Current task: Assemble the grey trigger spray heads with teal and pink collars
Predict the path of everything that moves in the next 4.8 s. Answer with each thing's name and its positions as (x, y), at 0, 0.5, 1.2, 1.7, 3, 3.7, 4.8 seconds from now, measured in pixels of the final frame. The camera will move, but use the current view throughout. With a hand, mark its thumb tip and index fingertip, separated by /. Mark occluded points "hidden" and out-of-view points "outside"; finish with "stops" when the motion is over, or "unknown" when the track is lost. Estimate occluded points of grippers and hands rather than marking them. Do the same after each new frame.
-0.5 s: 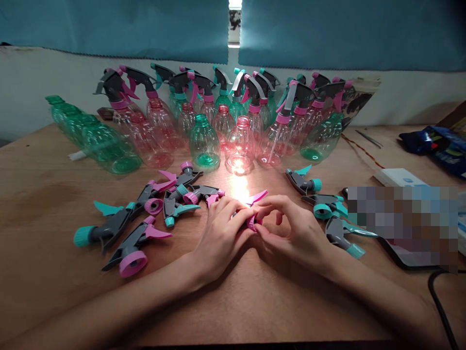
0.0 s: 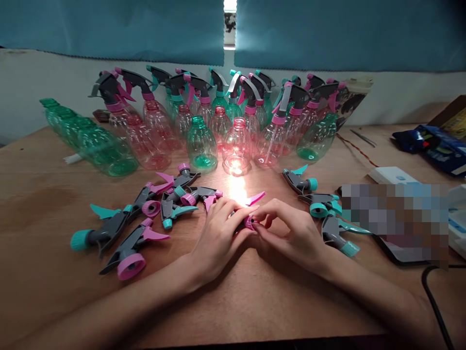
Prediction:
grey spray head with pink collar: (246, 219) (243, 213) (289, 202) (304, 210) stops
grey spray head with pink collar: (133, 246) (133, 246) (133, 246) (133, 246) (145, 286) (182, 259) (246, 207)
left hand: (252, 227)/(259, 215) (248, 223)/(251, 214) (299, 220)/(306, 200) (313, 245)/(317, 232) (140, 309)/(163, 289) (181, 285)/(192, 264) (254, 220)/(256, 202)
right hand: (259, 225)/(256, 221) (257, 222)/(253, 216) (342, 204)/(352, 193) (347, 193)/(346, 190) (153, 222)/(166, 195) (164, 182)/(180, 198) (261, 193)/(258, 189)

